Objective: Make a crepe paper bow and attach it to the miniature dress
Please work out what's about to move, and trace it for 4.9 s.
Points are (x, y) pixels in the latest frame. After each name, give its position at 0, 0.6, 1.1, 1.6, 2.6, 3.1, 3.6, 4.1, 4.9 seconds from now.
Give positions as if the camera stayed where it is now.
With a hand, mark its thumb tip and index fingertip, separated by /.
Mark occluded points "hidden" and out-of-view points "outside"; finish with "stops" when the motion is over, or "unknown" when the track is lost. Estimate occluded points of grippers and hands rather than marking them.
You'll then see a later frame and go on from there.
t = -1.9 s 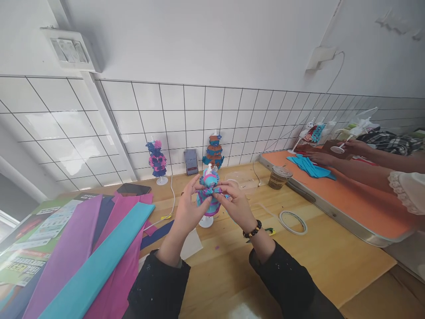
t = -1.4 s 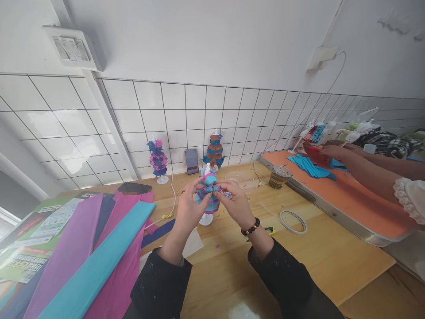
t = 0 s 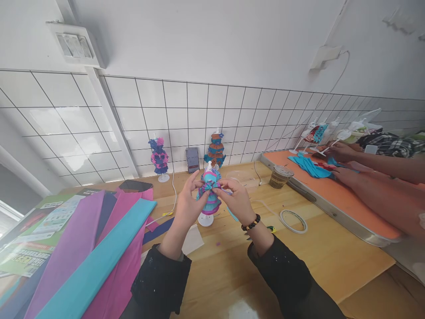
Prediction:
left hand: (208, 192)/(199, 170) (208, 191)/(199, 171) (207, 190)/(206, 186) (210, 189)/(205, 184) (205, 183)/(209, 180) (212, 189)/(209, 176) (211, 189)/(210, 175) (212, 189)/(211, 176) (212, 190)/(207, 172)

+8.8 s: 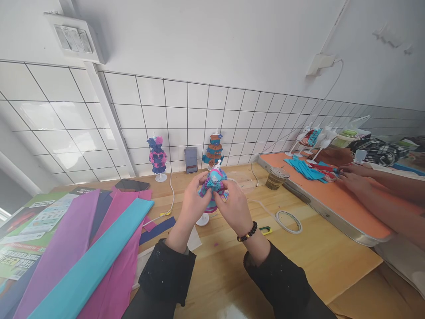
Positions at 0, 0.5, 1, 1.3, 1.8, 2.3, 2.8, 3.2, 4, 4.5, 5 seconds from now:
left hand: (210, 190)/(209, 172) (209, 190)/(209, 173) (205, 189)/(205, 172) (209, 188)/(204, 171) (210, 190)/(205, 171) (207, 185)/(202, 169) (203, 187)/(201, 170) (199, 187)/(198, 169) (199, 184)/(200, 182) (200, 184)/(204, 186) (193, 179)/(198, 184)
right hand: (218, 192)/(218, 185) (221, 192)/(218, 185) (219, 194)/(221, 186) (220, 194)/(219, 185) (219, 195)/(219, 186) (220, 195)/(219, 186) (230, 193)/(229, 189) (223, 167)/(214, 160) (218, 166)/(213, 166) stops

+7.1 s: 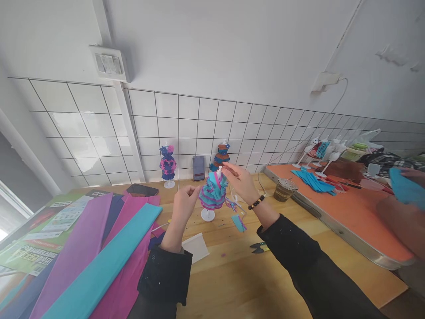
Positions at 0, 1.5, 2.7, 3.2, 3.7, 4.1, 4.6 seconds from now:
left hand: (200, 187)/(200, 196) (206, 191)/(213, 185) (208, 189)/(210, 188) (209, 190)/(209, 188) (207, 189)/(208, 186) (185, 181)/(192, 181) (171, 180)/(179, 177)
right hand: (226, 170)/(222, 162) (227, 191)/(220, 183) (227, 191)/(221, 186) (228, 190)/(221, 186) (236, 184)/(229, 178) (220, 173)/(218, 176) (221, 164)/(218, 167)

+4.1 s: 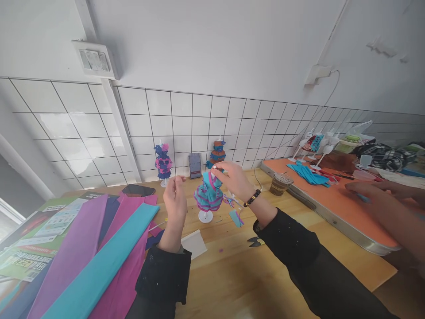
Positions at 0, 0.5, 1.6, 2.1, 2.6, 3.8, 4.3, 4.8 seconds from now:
turquoise and pink miniature dress on a mannequin stand: (209, 192) (210, 181) (211, 178) stops
long turquoise crepe paper sheet: (105, 261) (105, 261) (105, 261) (105, 261) (105, 261) (105, 261) (81, 292) outside
left hand: (179, 179)/(186, 179) (164, 179)/(172, 175) (181, 178)/(184, 184) (201, 189)/(209, 205) (221, 226)/(221, 239) (159, 234)/(156, 225) unknown
right hand: (214, 170)/(212, 172) (215, 160)/(213, 164) (243, 171)/(241, 164) (267, 232)/(263, 223) (226, 251)/(224, 255) (234, 229)/(244, 245) (233, 276)/(242, 297) (232, 274)/(241, 292)

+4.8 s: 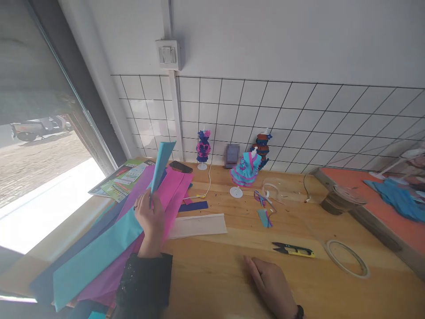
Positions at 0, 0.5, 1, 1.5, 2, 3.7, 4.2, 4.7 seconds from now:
long turquoise crepe paper sheet: (123, 232) (194, 244) (203, 260) (209, 256) (217, 246) (222, 260) (221, 247) (215, 263)
left hand: (155, 195)/(156, 190) (204, 247)/(212, 248) (221, 269)/(230, 260) (177, 252)/(188, 245) (165, 244)/(179, 233) (156, 240)/(164, 243) (147, 233)/(157, 231) unknown
right hand: (247, 260)/(252, 279) (272, 251)/(259, 272) (270, 266)/(267, 246) (279, 263)/(273, 247) (281, 258)/(275, 245) (280, 267)/(271, 262) (290, 263)/(280, 256) (296, 286)/(288, 280)

